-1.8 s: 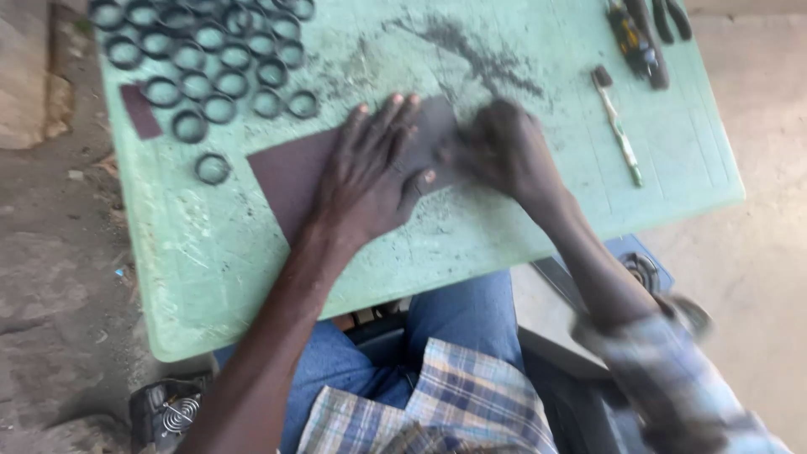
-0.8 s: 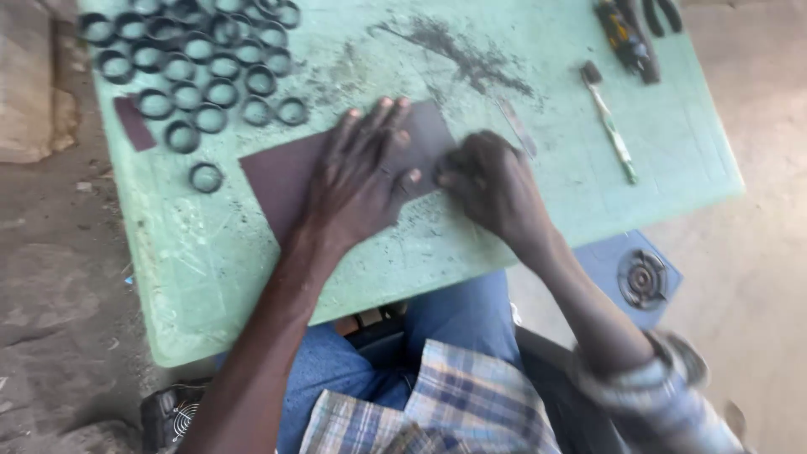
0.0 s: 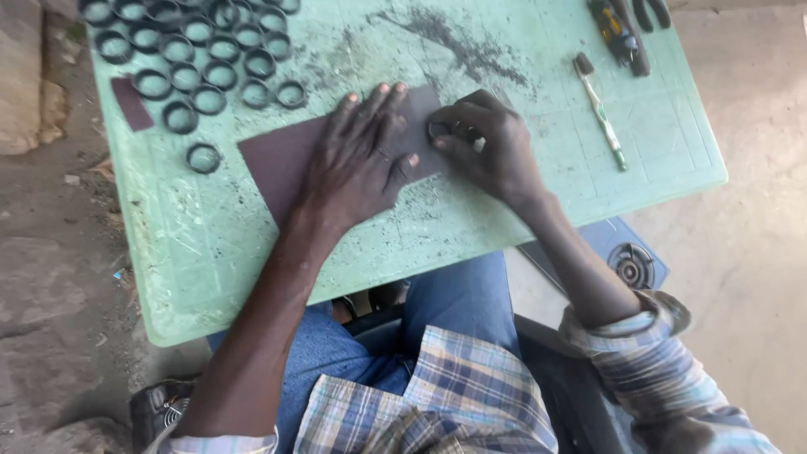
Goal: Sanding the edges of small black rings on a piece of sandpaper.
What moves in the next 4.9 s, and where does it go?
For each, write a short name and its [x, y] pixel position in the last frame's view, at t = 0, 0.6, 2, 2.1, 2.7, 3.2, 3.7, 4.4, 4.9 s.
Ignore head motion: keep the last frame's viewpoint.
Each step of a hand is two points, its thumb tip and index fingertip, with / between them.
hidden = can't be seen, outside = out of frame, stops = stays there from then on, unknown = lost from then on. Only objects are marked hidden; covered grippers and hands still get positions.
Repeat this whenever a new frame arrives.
small black ring: [439, 130] hidden hidden [418, 132] [406, 113] [416, 107] hidden hidden [434, 146]
left hand: [413, 156]/[397, 95] [407, 144]/[389, 89] [402, 150]/[382, 102] [401, 151]/[382, 92] [402, 148]/[384, 92] [409, 148]/[385, 116] [405, 148]/[382, 109] [405, 150]/[383, 99] [404, 149]/[383, 98]
right hand: [441, 133]/[439, 118] [435, 139]/[434, 127] [399, 116]/[402, 104] [427, 132]/[419, 125] [418, 132]/[395, 101] [408, 108]/[434, 99] [407, 105]/[429, 93] [433, 145]/[439, 136] [430, 150]/[438, 139]

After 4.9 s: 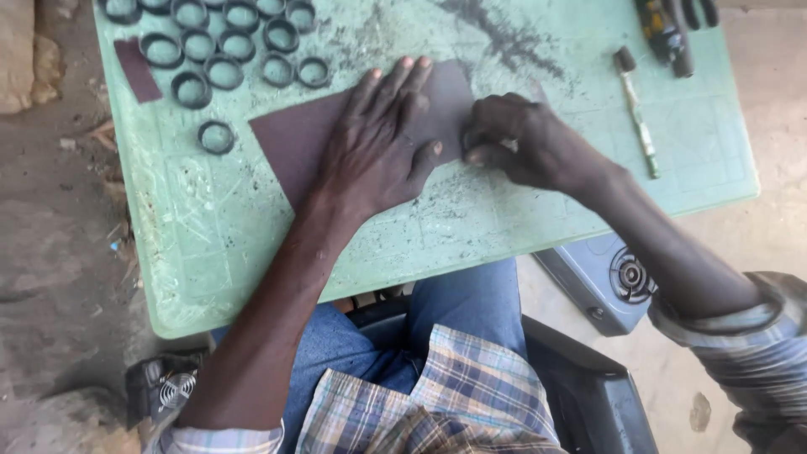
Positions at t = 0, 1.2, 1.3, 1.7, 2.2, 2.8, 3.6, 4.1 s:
maroon sandpaper sheet: [366, 135] [372, 135] [372, 139] [379, 151] [375, 146] [373, 145] [378, 142] [397, 129]
small black ring: [472, 141] [460, 79] [459, 75] [479, 126] [479, 144] [467, 133] [475, 164] [563, 89]
left hand: [437, 142]/[417, 84] [439, 147]/[418, 95] [438, 150]/[418, 94] [447, 161]/[428, 121] [447, 153]/[442, 86] [445, 153]/[439, 86] [442, 147]/[438, 81] [459, 162]/[474, 23]
right hand: [468, 145]/[478, 134] [443, 70]/[467, 63] [455, 79]/[470, 70] [492, 137]/[501, 128] [475, 155]/[475, 139] [474, 137]/[471, 120] [463, 164]/[476, 145] [573, 91]/[551, 80]

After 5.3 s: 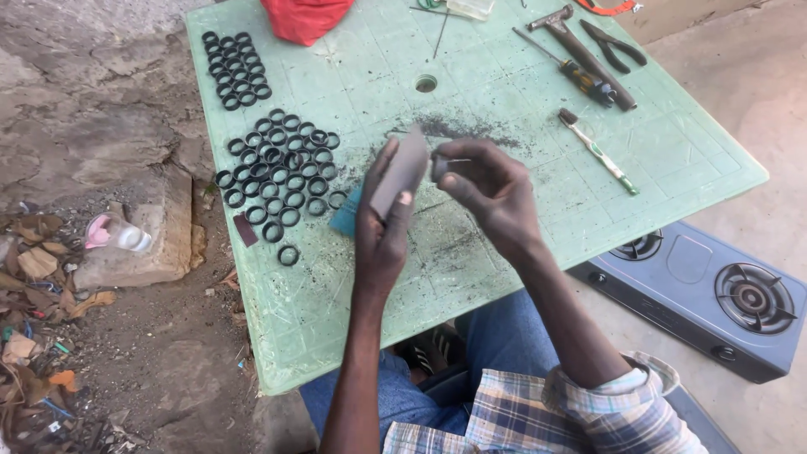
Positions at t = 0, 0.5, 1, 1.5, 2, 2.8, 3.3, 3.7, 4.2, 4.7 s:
maroon sandpaper sheet: [401, 174] [415, 165] [392, 170] [431, 144] [424, 149] [387, 134] [412, 289] [431, 194] [388, 291] [432, 198]
small black ring: [439, 168] [486, 183] [459, 205] stops
left hand: [404, 195]/[392, 146] [408, 191]/[409, 149] [348, 186]/[342, 162] [360, 230]/[348, 209] [356, 242]/[350, 220] [359, 249]/[354, 216] [387, 299]/[357, 268] [387, 210]/[364, 201] [346, 302]/[344, 291] [293, 292]/[282, 281]
right hand: [441, 186]/[441, 153] [482, 192]/[492, 175] [459, 187]/[456, 149] [478, 148]/[461, 132] [475, 151]/[457, 142] [456, 162]/[451, 144] [464, 287]/[460, 270] [449, 191]/[464, 165] [384, 298]/[386, 290] [405, 179]/[412, 167]

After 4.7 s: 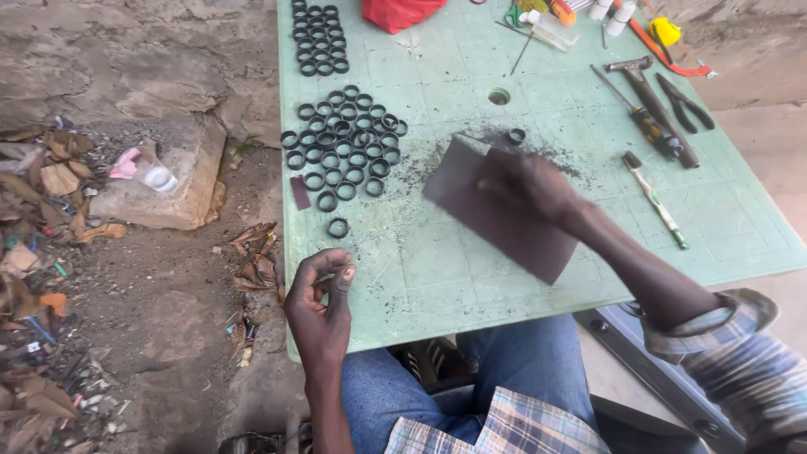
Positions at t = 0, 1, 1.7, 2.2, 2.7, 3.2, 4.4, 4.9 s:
maroon sandpaper sheet: [502, 211] [470, 256] [520, 209] [496, 214] [473, 204] [508, 168] [545, 188] [550, 250]
left hand: [352, 268]/[342, 255] [317, 272]/[301, 261] [317, 277]/[302, 268] [285, 291]/[266, 285] [325, 288]/[302, 276] [327, 297]/[302, 282] [315, 311]/[286, 287] [336, 302]/[307, 279]
right hand: [482, 185]/[489, 176] [444, 260]/[428, 251] [511, 192]/[507, 177] [486, 165]/[468, 186] [457, 176]/[450, 169] [495, 134]/[496, 130] [547, 170]/[532, 171] [547, 243]/[528, 240]

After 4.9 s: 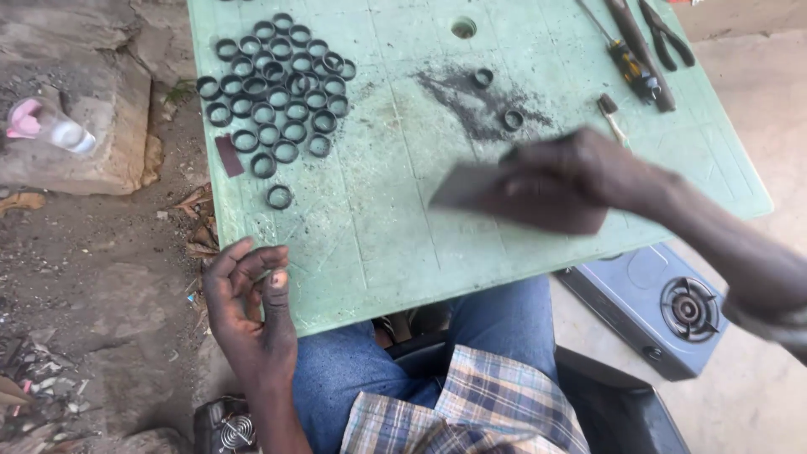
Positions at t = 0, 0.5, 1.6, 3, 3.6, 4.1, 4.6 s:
maroon sandpaper sheet: [520, 199] [472, 256] [448, 203] [369, 175] [384, 221] [372, 212] [370, 215]
small black ring: [512, 120] [512, 120] [512, 120] [562, 107] [498, 161] [451, 201] [436, 183]
left hand: [286, 272]/[251, 248] [286, 274]/[251, 251] [460, 204]/[419, 161] [351, 159]/[372, 119] [407, 205]/[405, 166] [435, 214]/[415, 170] [432, 219]/[413, 173]
right hand: [516, 192]/[497, 189] [463, 241]/[444, 240] [442, 162]/[471, 145] [545, 109]/[557, 97] [501, 159]/[499, 143] [453, 217]/[446, 197] [445, 196]/[437, 180]

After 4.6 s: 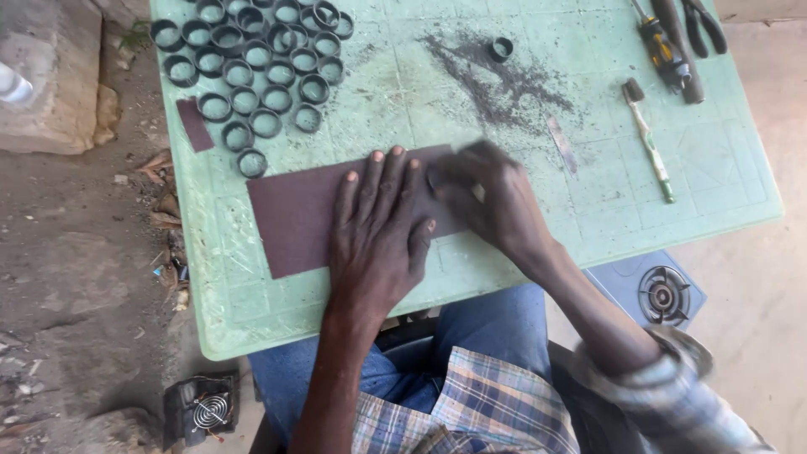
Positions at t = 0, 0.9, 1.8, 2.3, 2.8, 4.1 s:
right hand: [446, 192]/[439, 173] [459, 194]/[471, 154] [436, 200]/[443, 181] [440, 192]/[453, 169] [442, 175]/[458, 152] [430, 181]/[441, 161]

